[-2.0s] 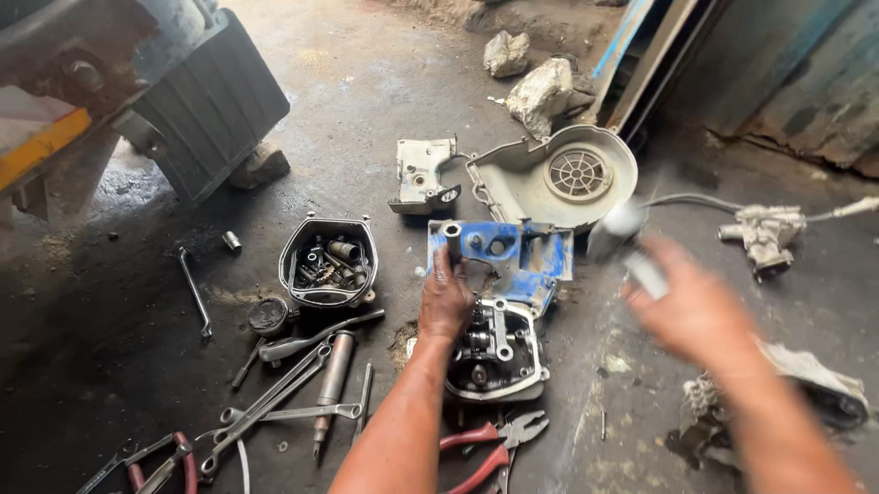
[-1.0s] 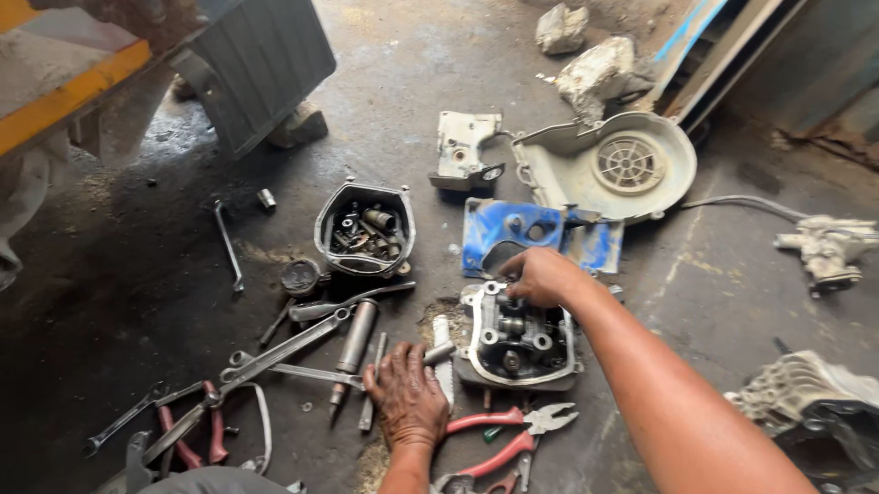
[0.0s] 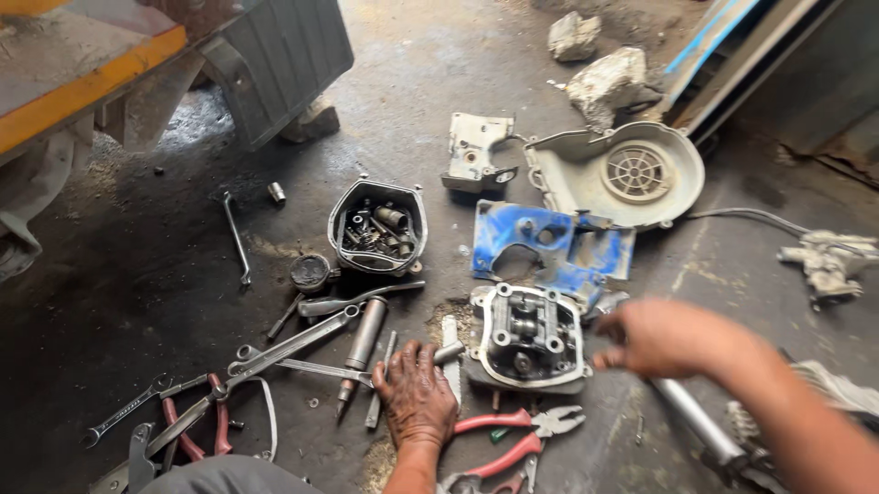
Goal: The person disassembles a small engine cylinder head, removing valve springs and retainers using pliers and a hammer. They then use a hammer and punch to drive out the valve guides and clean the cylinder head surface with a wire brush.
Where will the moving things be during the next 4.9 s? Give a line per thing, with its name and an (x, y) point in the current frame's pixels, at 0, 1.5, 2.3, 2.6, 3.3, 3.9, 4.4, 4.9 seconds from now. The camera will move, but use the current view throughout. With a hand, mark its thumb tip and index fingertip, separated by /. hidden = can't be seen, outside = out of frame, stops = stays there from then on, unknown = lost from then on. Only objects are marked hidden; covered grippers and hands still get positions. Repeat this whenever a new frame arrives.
steel hammer: (669, 388) (669, 388) (669, 388) (669, 388) (669, 388) (669, 388) (671, 360) (694, 327)
engine cylinder head: (529, 339) (533, 342) (542, 345) (556, 355) (555, 356) (547, 376) (558, 384) (558, 384)
steel tube socket: (445, 354) (534, 278) (487, 253) (491, 261) (500, 278) (520, 269) (539, 259) (602, 294)
left hand: (439, 371)/(429, 345) (526, 298)/(526, 285) (512, 276)/(502, 263) (597, 345)/(556, 288) (596, 321)/(552, 290) (499, 314)/(477, 351) (559, 288)/(553, 255) (607, 313)/(607, 292)
right hand: (594, 363)/(593, 332) (578, 358)/(594, 319) (572, 365)/(590, 405) (581, 368)/(590, 393) (571, 362)/(589, 385) (572, 295)/(582, 261) (651, 368)/(664, 329) (670, 337)/(673, 308)

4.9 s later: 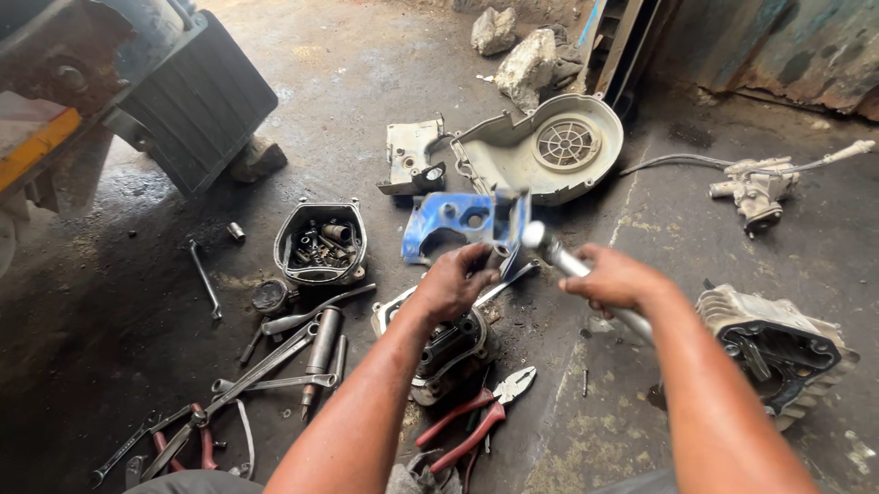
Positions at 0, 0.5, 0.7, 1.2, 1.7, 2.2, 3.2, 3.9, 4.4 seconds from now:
steel hammer: (584, 274) (605, 250) (600, 250) (704, 210) (641, 243) (630, 285) (635, 302) stops
engine cylinder head: (439, 346) (439, 346) (439, 346) (439, 346) (439, 346) (439, 346) (421, 343) (423, 338) (414, 340)
steel tube socket: (493, 261) (489, 248) (490, 243) (471, 243) (487, 245) (465, 226) (356, 237) (349, 235) (308, 233)
coiled valve spring: hidden hidden hidden hidden hidden hidden hidden (463, 314) (459, 242)
left hand: (498, 277)/(499, 258) (492, 282)/(485, 272) (492, 285)/(486, 276) (487, 277)/(484, 271) (489, 284)/(482, 281) (470, 256)/(467, 244) (403, 259)/(396, 264) stops
right hand: (567, 288)/(575, 262) (564, 211)/(565, 210) (561, 197)/(559, 213) (631, 181)/(640, 198) (637, 192)/(629, 223) (613, 268)/(629, 240) (494, 338)/(496, 321) (462, 314)/(470, 310) (452, 223)/(449, 234)

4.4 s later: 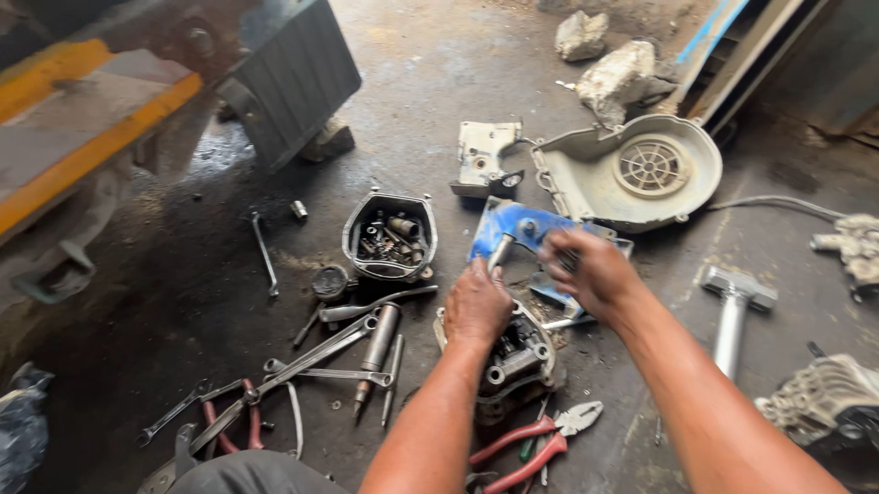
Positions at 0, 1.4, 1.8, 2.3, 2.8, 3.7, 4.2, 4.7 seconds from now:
engine cylinder head: (508, 357) (518, 371) (526, 381) (509, 327) (515, 322) (494, 323) (484, 315) (491, 323)
steel tube socket: (499, 254) (457, 418) stops
left hand: (498, 269)/(486, 272) (514, 401)/(474, 304) (526, 383)/(473, 328) (456, 286)/(425, 282) (483, 286)/(434, 323) (460, 297)/(448, 294) (470, 294)/(445, 302) (464, 278)/(435, 318)
right hand: (557, 237)/(552, 248) (613, 366)/(623, 339) (569, 385)/(575, 325) (567, 382)/(564, 312) (552, 400)/(550, 322) (537, 387)/(544, 316) (490, 329)/(501, 308) (664, 289)/(652, 293)

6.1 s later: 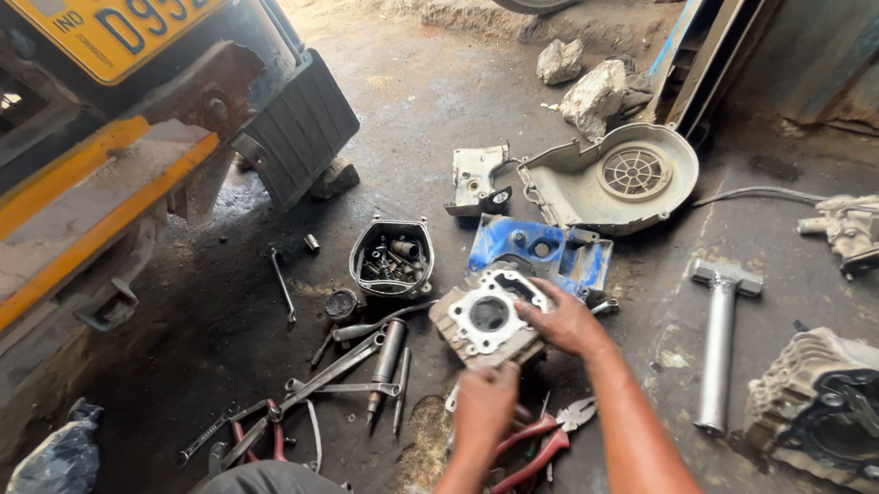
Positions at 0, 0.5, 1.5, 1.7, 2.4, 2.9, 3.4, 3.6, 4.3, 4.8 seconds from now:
engine cylinder head: (490, 322) (494, 322) (489, 328) (492, 329) (484, 320) (491, 331) (484, 350) (487, 340) (491, 337) (492, 328)
thin engine valve: hidden hidden hidden hidden (530, 314) (556, 276) hidden hidden hidden hidden
left hand: (500, 351)/(497, 371) (456, 298)/(446, 318) (448, 301)/(452, 316) (446, 303)/(443, 319) (437, 300)/(432, 321) (435, 315)/(435, 332) (430, 338)/(429, 345) (433, 320)/(430, 331) (434, 312)/(432, 326) (435, 310)/(436, 327)
right hand: (516, 308)/(532, 282) (516, 291)/(533, 265) (480, 311)/(490, 300) (648, 233)/(661, 223) (540, 290)/(530, 272) (557, 284)/(548, 264) (502, 299)/(526, 284) (509, 288)/(533, 286) (611, 371)/(616, 356) (641, 377)/(643, 372)

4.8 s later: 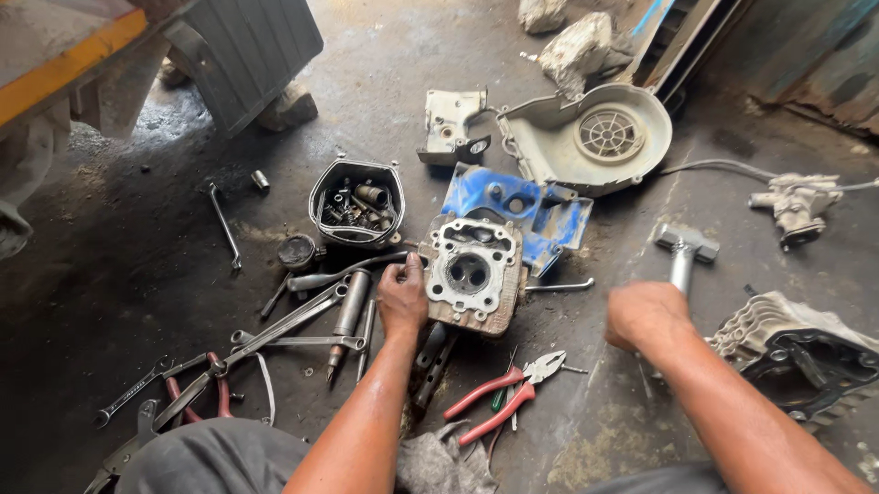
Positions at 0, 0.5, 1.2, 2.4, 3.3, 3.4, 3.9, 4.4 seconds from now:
steel tube socket: (431, 375) (431, 375) (428, 378) (471, 266) (499, 231) (515, 217) (499, 251) (484, 246)
red-handled pliers: (515, 386) (498, 413) (505, 393) stops
right hand: (622, 328)/(622, 323) (513, 406)/(492, 379) (450, 387)/(431, 373) (481, 259)/(498, 250) (497, 242)/(513, 231) (507, 233)/(525, 223) (478, 242)/(491, 229) (478, 250)/(491, 237)

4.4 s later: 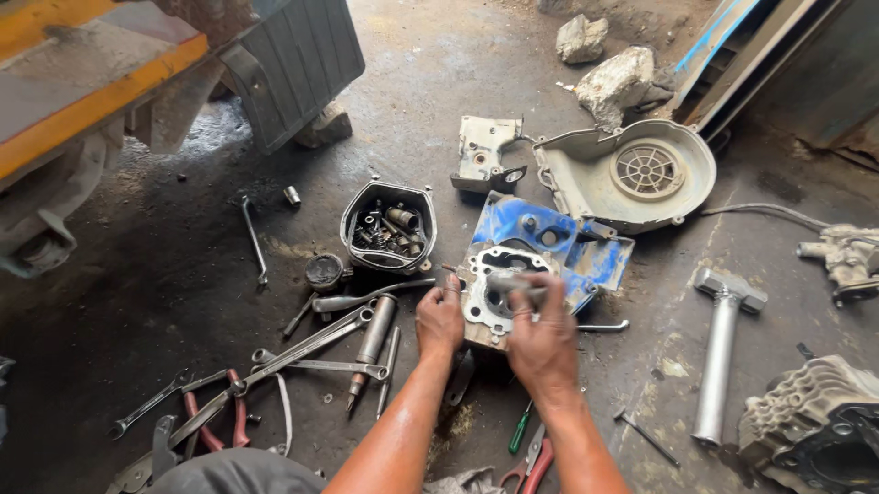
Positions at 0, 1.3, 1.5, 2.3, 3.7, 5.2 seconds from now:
steel tube socket: (522, 283) (556, 255) (506, 280) (507, 290) (557, 278) (569, 292)
right hand: (520, 289)/(535, 276) (548, 275)/(567, 268) (512, 290)/(514, 273) (509, 287)/(513, 268) (536, 280)/(555, 270) (547, 288)/(564, 282)

